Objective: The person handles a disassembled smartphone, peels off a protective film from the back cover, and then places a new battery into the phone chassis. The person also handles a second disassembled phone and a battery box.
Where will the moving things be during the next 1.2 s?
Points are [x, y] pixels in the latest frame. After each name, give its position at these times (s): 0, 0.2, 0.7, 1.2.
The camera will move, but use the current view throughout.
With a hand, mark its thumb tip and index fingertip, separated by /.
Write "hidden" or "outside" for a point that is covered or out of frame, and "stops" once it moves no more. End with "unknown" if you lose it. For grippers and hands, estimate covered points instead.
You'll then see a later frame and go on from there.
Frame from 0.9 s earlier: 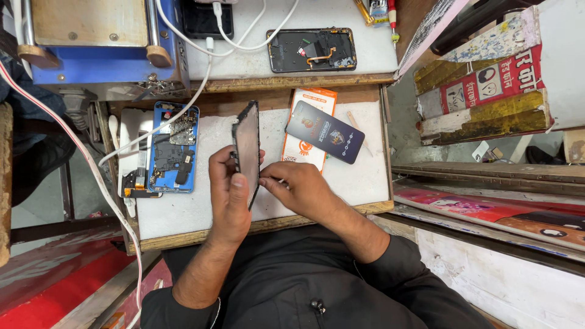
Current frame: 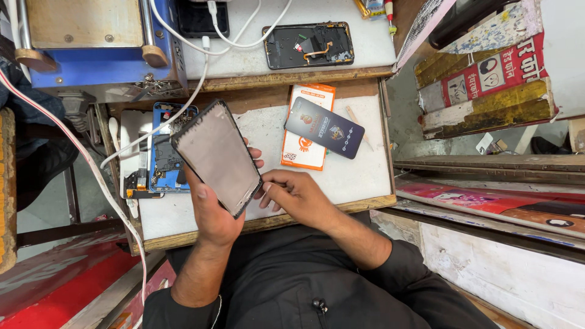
black-edged phone screen panel: [217, 158] [230, 169] [241, 182] [256, 179]
left hand: [202, 190]/[210, 134] [223, 212]/[227, 145] [239, 231]/[247, 160] [254, 228]/[245, 175]
right hand: [266, 186]/[256, 188] [266, 182]/[255, 189] [260, 194]/[252, 186] [266, 172]/[252, 180]

